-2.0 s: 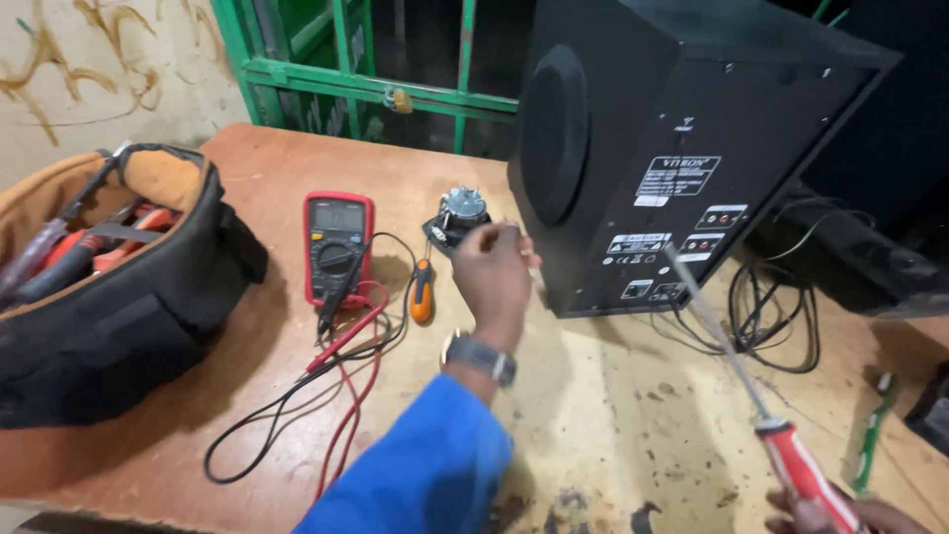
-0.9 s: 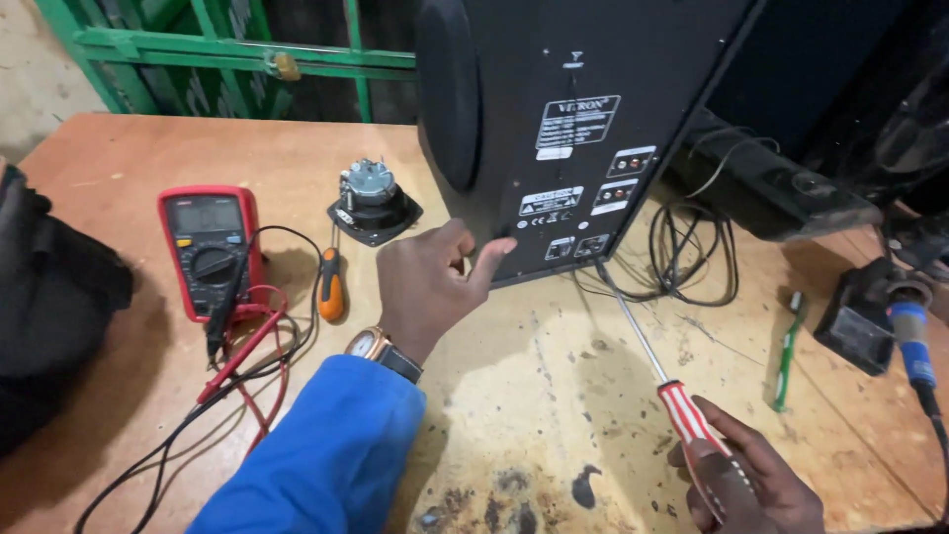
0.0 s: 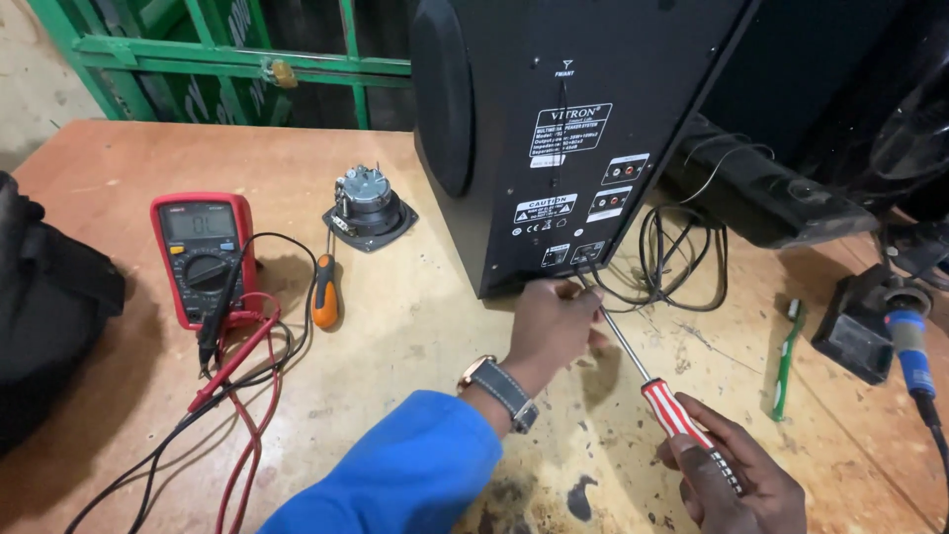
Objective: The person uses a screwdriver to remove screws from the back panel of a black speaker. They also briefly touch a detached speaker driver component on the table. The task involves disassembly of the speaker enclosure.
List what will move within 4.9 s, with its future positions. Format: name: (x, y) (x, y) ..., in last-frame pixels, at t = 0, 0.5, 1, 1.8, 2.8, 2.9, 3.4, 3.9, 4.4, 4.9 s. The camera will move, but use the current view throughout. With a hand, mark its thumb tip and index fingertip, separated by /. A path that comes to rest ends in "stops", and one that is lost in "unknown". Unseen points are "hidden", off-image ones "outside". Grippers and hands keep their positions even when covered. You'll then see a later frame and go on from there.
left hand: (602, 292)/(603, 305) (596, 292)/(587, 275) (594, 292)/(591, 278) (617, 290)/(611, 296) (612, 288)/(608, 291) (610, 287)/(609, 289) (604, 285)/(602, 286) (602, 289)/(607, 292) (603, 283)/(615, 293) (607, 283)/(604, 282)
right hand: (684, 435)/(683, 395) (677, 431)/(674, 394) (673, 426)/(670, 392) (704, 410)/(657, 404) (663, 437)/(682, 376) (685, 413)/(674, 397) (663, 433)/(688, 382) (666, 430)/(671, 400) (707, 419)/(651, 419) (660, 443)/(694, 394)

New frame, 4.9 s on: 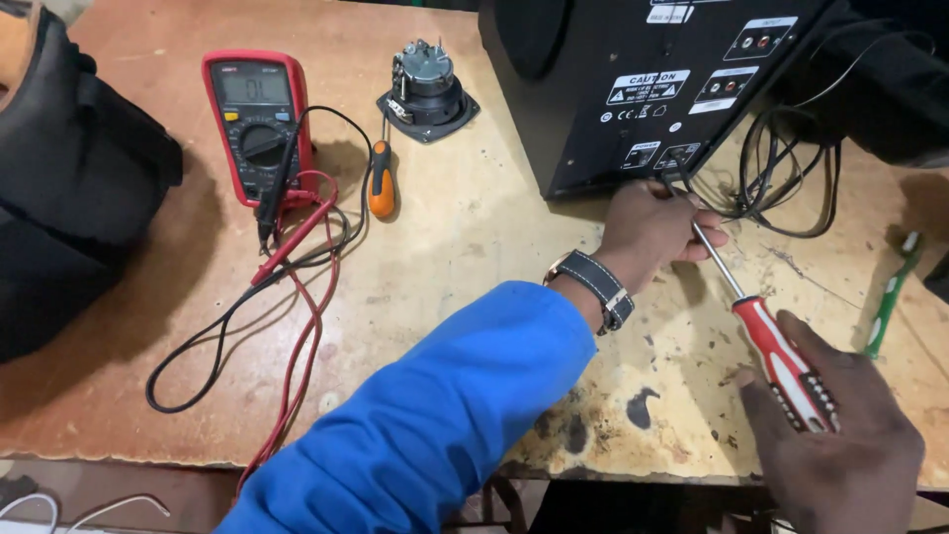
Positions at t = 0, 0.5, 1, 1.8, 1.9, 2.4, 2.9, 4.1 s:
left hand: (695, 200)/(689, 200) (696, 201)/(698, 202) (694, 213)/(701, 213) (710, 214)/(702, 220) (705, 219)/(707, 219) (697, 220)/(697, 214) (694, 227)/(693, 212) (674, 186)/(687, 193)
right hand: (739, 373)/(788, 325) (748, 356)/(781, 321) (753, 368)/(763, 363) (742, 374)/(798, 354) (806, 372)/(816, 357) (790, 398)/(806, 353) (796, 383)/(799, 357) unknown

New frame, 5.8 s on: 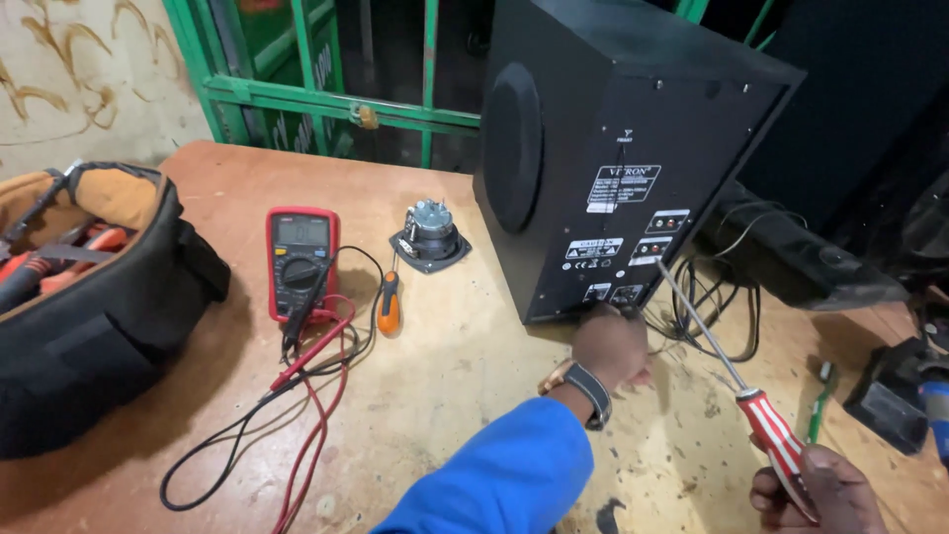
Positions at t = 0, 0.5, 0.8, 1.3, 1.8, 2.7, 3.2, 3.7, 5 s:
red and white flag-pattern screwdriver: (750, 398) (745, 405) (748, 405) (755, 404) (748, 229) (698, 373) (645, 410) (659, 439) (642, 413)
black Vitron speaker cabinet: (612, 163) (612, 163) (612, 163) (612, 163) (617, 169) (582, 164) stops
left hand: (633, 346)/(622, 343) (516, 274)/(511, 311) (458, 218)/(450, 237) (578, 254)/(543, 244) (567, 270)/(531, 228) (614, 282)/(614, 262) (590, 304)/(609, 306) (615, 316)/(624, 335) (636, 329)/(621, 351)

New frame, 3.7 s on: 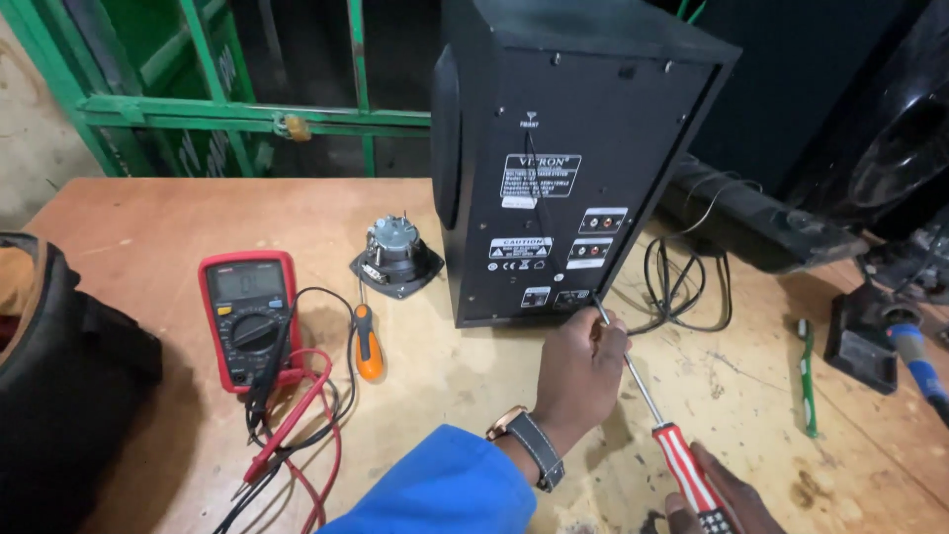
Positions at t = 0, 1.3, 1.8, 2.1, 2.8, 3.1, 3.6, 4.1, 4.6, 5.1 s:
red and white flag-pattern screwdriver: (666, 432) (662, 421) (668, 419) (675, 418) (684, 422) (693, 428) (702, 438) (709, 428) (728, 429) (731, 400)
left hand: (617, 322)/(626, 339) (640, 333)/(630, 360) (642, 333)/(634, 350) (632, 338)/(642, 334) (603, 293)/(616, 305) (598, 302)/(614, 306) (601, 299)/(594, 307) (594, 309)/(589, 313) (599, 312)/(587, 308) (575, 318)/(590, 308)
right hand: (670, 495)/(689, 446) (669, 490)/(676, 460) (681, 506)/(691, 472) (687, 487)/(716, 480) (688, 475)/(723, 455) (703, 483)/(731, 475) (715, 491)/(737, 485) (723, 484)/(747, 480) (743, 486)/(765, 483) (739, 463)/(769, 454)

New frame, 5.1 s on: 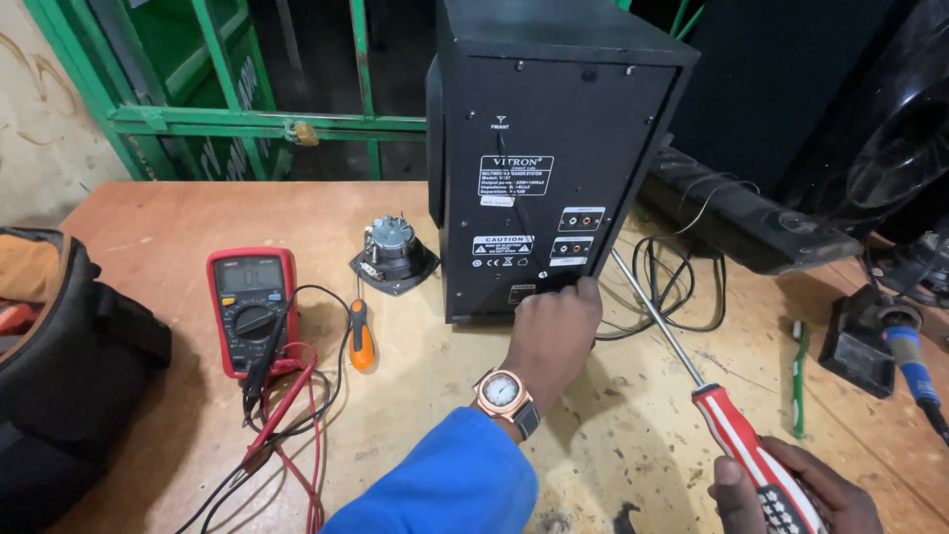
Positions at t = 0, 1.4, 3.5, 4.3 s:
red and white flag-pattern screwdriver: (709, 395) (710, 410) (680, 372) (709, 352)
left hand: (564, 315)/(578, 306) (433, 257)/(434, 278) (625, 248)/(619, 236) (649, 242)/(664, 265)
right hand: (713, 454)/(746, 449) (761, 446)/(731, 471) (671, 425)/(716, 422) (792, 428)/(753, 423)

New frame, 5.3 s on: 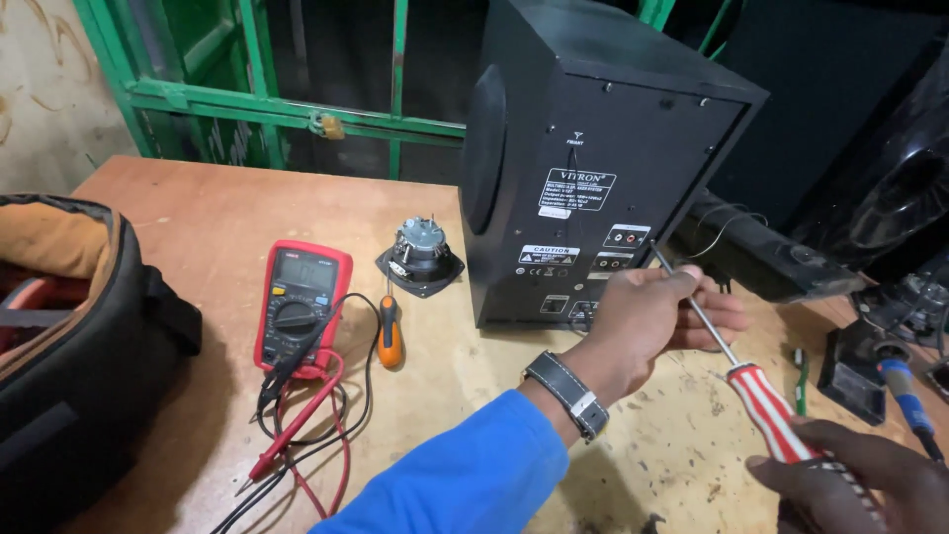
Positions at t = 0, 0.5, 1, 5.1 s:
red and white flag-pattern screwdriver: (744, 374) (746, 382) (740, 392) (654, 402)
left hand: (696, 272)/(721, 296) (701, 277)/(719, 295) (700, 281)/(725, 304) (453, 246)/(443, 283)
right hand: (759, 482)/(766, 448) (808, 454)/(776, 465) (767, 480)/(778, 474) (715, 442)/(701, 414)

